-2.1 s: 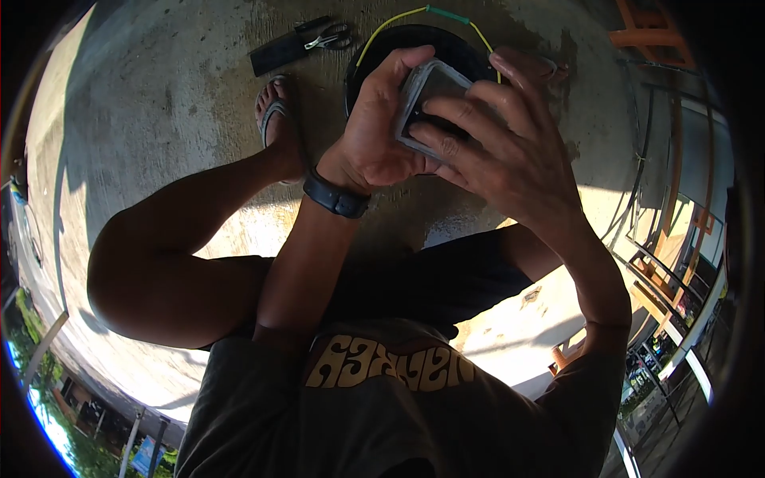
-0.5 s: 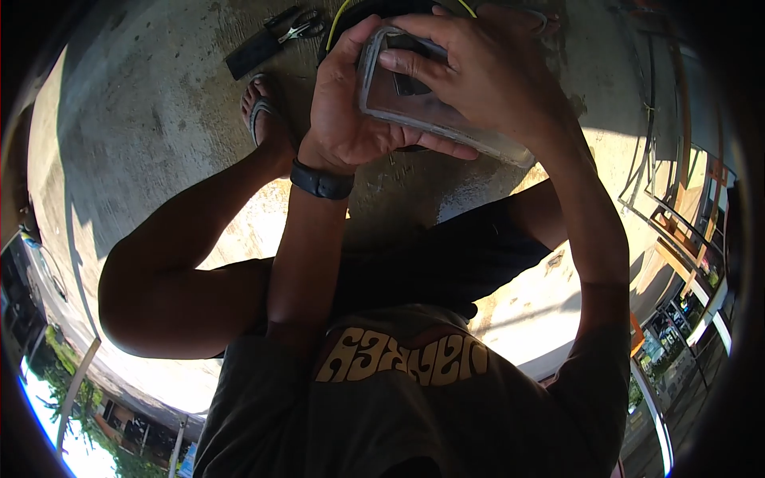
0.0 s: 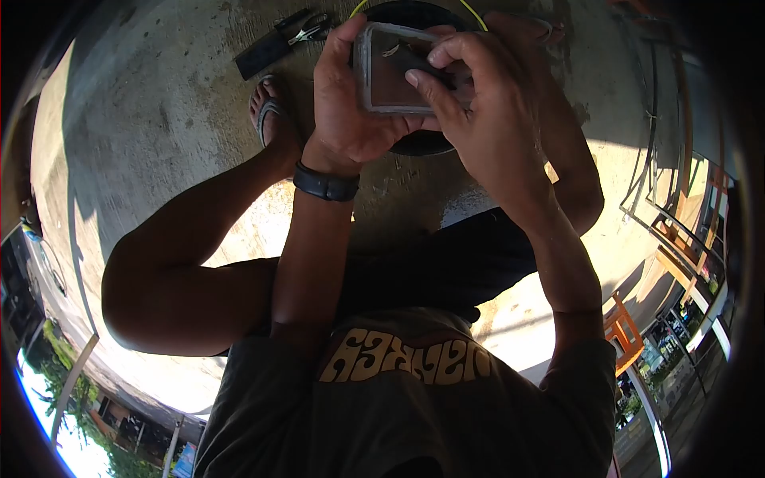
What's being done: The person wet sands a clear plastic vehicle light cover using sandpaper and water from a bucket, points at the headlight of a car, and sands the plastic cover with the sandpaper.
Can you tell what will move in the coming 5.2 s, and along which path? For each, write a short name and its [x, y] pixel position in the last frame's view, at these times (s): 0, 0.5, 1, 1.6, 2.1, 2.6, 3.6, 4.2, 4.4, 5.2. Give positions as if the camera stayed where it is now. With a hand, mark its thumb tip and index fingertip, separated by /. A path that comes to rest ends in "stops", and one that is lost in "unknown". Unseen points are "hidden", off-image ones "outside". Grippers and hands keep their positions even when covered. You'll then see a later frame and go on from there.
clear plastic light cover: [421, 72] [420, 70] [431, 77] [436, 89] [441, 83] [440, 90] [440, 92] [461, 101] [455, 100] [443, 77]
small folded black sandpaper: [418, 66] [438, 80] [432, 74] [432, 80] [453, 117] [455, 85] [412, 109] [538, 56] [523, 102] [466, 83]
left hand: [340, 24]/[426, 34] [339, 12]/[460, 21] [345, 20]/[455, 32] [377, 21]/[465, 44] [380, 12]/[489, 52] [383, 22]/[467, 47] [370, 29]/[431, 25] [350, 24]/[460, 26] [344, 21]/[474, 30] [347, 27]/[466, 22]
right hand: [414, 81]/[439, 58] [433, 90]/[446, 59] [432, 78]/[442, 51] [445, 79]/[445, 54] [451, 110]/[451, 90] [439, 89]/[450, 73] [423, 124]/[421, 119] [525, 61]/[531, 2] [505, 95]/[504, 62] [431, 79]/[451, 69]

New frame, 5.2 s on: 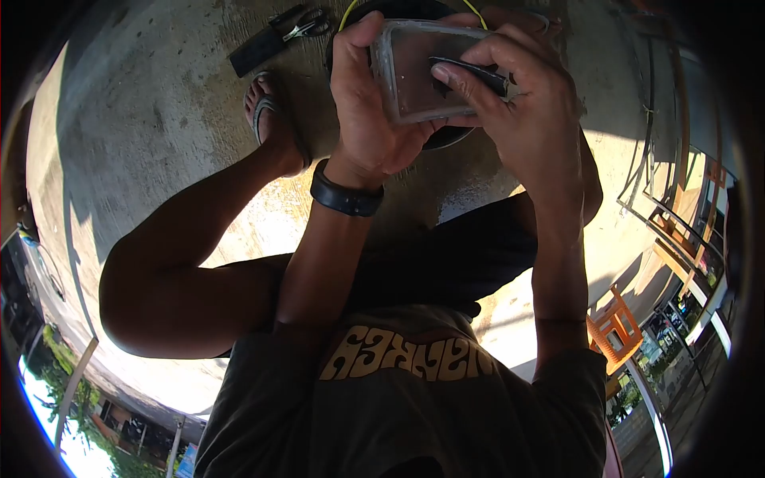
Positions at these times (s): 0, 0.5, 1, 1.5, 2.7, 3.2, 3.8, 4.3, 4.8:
clear plastic light cover: [445, 72] [454, 62] [448, 57] [450, 56] [425, 44] [487, 63] [501, 85] [557, 46] [543, 33]
small folded black sandpaper: [469, 78] [443, 92] [454, 68] [427, 82] [513, 15] [555, 35] [559, 104] [617, 145] [612, 125]
left hand: [347, 21]/[468, 16] [310, 37]/[436, 9] [317, 33]/[443, 3] [299, 45]/[410, 11] [269, 14]/outside [356, 20]/[398, 33] [392, 58]/[408, 74] outside outside
right hand: [433, 74]/[453, 64] [423, 84]/[438, 67] [434, 59]/[441, 44] [422, 57]/[436, 41] [524, 19]/[533, 24] [552, 29]/[568, 40] [550, 85]/[559, 93] [626, 136]/[610, 134] [624, 116]/[605, 113]

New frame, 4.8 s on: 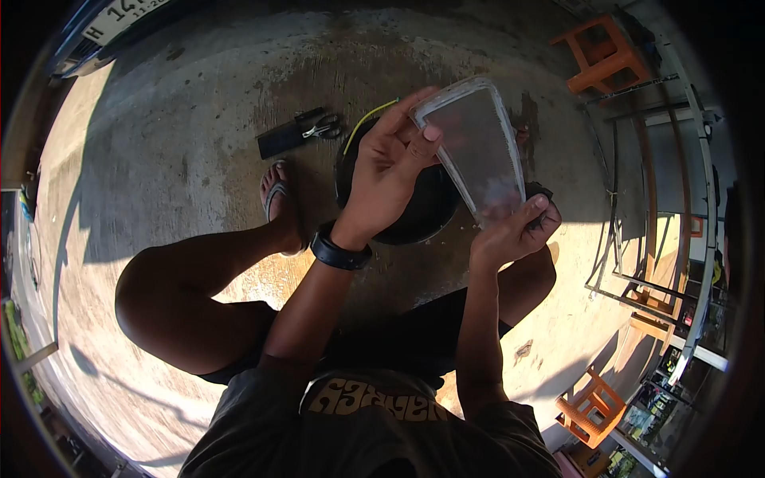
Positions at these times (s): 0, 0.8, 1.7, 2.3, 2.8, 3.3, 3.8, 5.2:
clear plastic light cover: [476, 149] [467, 81] [461, 21] [458, 24] [402, 88] [431, 116] [436, 136] [420, 157]
small folded black sandpaper: [537, 206] hidden hidden hidden [493, 143] [443, 94] [450, 87] [440, 94]
left hand: [433, 129]/[433, 90] [459, 119]/[510, 48] [445, 72]/outside [440, 72]/outside [313, 18]/[421, 20] [355, 52]/[440, 41] [350, 41]/[459, 46] [322, 51]/[450, 63]
right hand: [543, 196]/[534, 199] [430, 157]/[422, 161] [405, 194]/[404, 191] [388, 205]/[389, 196] [495, 140]/[498, 135] [428, 92]/[457, 84] [429, 116]/[458, 82] [435, 153]/[445, 96]

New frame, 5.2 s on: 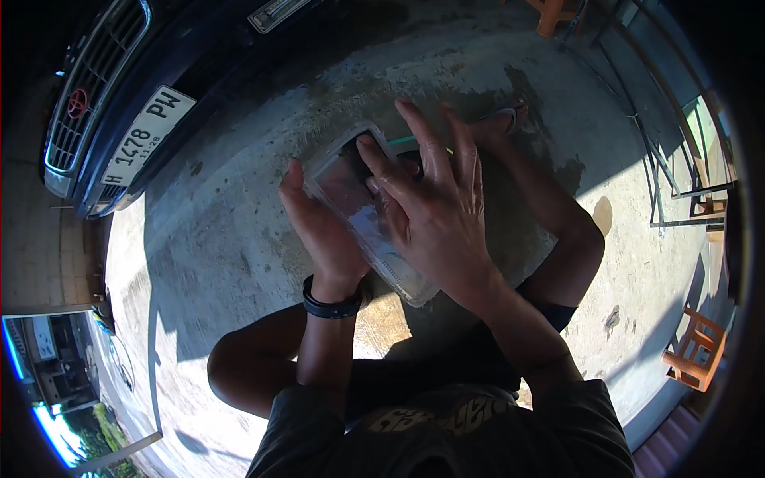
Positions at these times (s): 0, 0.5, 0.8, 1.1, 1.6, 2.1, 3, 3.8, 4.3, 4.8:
clear plastic light cover: [371, 213] [359, 218] [335, 211] [332, 207] [334, 208] [349, 215] [339, 217] [330, 214] [304, 207] [334, 212]
small folded black sandpaper: [362, 155] [349, 172] [349, 208] [352, 215] [366, 223] [358, 228] [342, 232] [336, 233] [345, 244] [338, 227]
left hand: [267, 174]/[354, 128] [264, 177]/[340, 130] [253, 178]/[350, 140] [241, 173]/[338, 134] [236, 172]/[331, 129] [261, 172]/[349, 122] [264, 173]/[346, 142] [248, 180]/[325, 140] [209, 181]/[311, 129] [241, 177]/[348, 143]
right hand: [388, 200]/[361, 158] [371, 206]/[355, 167] [374, 231]/[353, 202] [373, 226]/[350, 200] [387, 238]/[360, 213] [382, 243]/[355, 221] [367, 241]/[336, 219] [355, 242]/[334, 220] [365, 289]/[348, 257] [347, 331]/[347, 230]

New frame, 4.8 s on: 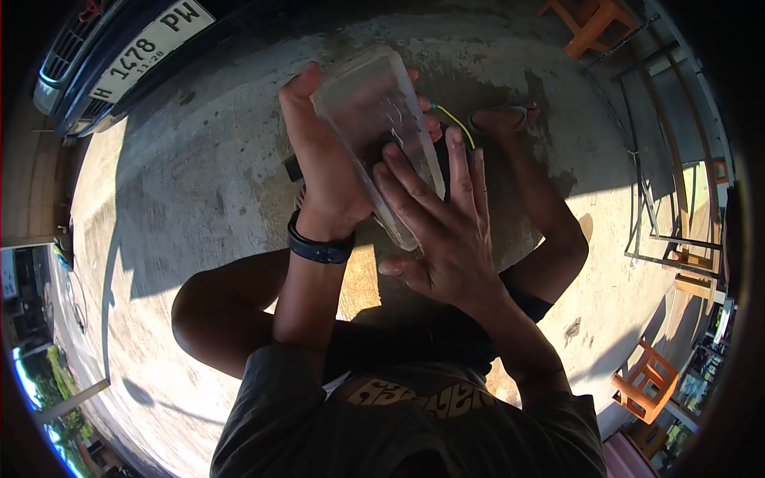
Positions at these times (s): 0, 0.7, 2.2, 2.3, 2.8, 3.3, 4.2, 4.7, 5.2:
clear plastic light cover: [380, 141] [369, 135] [412, 149] [386, 147] [395, 155] [375, 152] [419, 161] [415, 166] [447, 178]
small folded black sandpaper: [380, 158] [384, 176] [395, 154] [392, 196] [395, 199] [384, 220] [413, 145] [409, 153] [430, 179]
left hand: [287, 75]/[411, 78] [285, 71]/[403, 57] [322, 86]/[454, 104] [290, 84]/[422, 84] [297, 88]/[430, 97] [269, 92]/[420, 87] [315, 91]/[448, 98] [304, 91]/[438, 102] [347, 101]/[451, 118]
right hand: [369, 276]/[382, 166] [366, 289]/[380, 190] [390, 249]/[388, 193] [394, 248]/[393, 193] [396, 257]/[393, 201] [390, 279]/[380, 227] [399, 235]/[407, 169] [399, 241]/[407, 172] [432, 249]/[430, 197]

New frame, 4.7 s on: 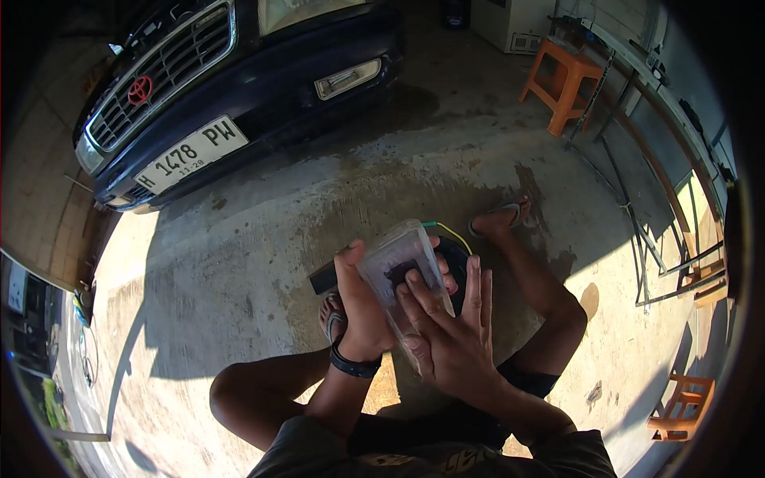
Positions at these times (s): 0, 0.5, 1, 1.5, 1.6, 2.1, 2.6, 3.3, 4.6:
clear plastic light cover: [406, 287] [433, 291] [442, 281] [436, 285] [453, 290] [433, 325] [360, 409] [326, 276] [388, 247]
small folded black sandpaper: [404, 277] [423, 293] [445, 293] [439, 306] [444, 289] [430, 322] [365, 433] [320, 275] [387, 246]
left hand: [332, 240]/[421, 238] [360, 245]/[434, 245] [406, 247]/[441, 257] [400, 247]/[440, 258] [419, 256]/[453, 269] [392, 295]/[451, 287] [275, 382]/[378, 346] [272, 251]/[336, 235] [353, 224]/[386, 235]
right hand: [401, 338]/[403, 291] [428, 343]/[423, 306] [457, 326]/[444, 299] [451, 330]/[437, 307] [456, 328]/[442, 303] [441, 366]/[428, 332] [394, 467]/[375, 436] [332, 320]/[325, 286] [394, 270]/[388, 240]

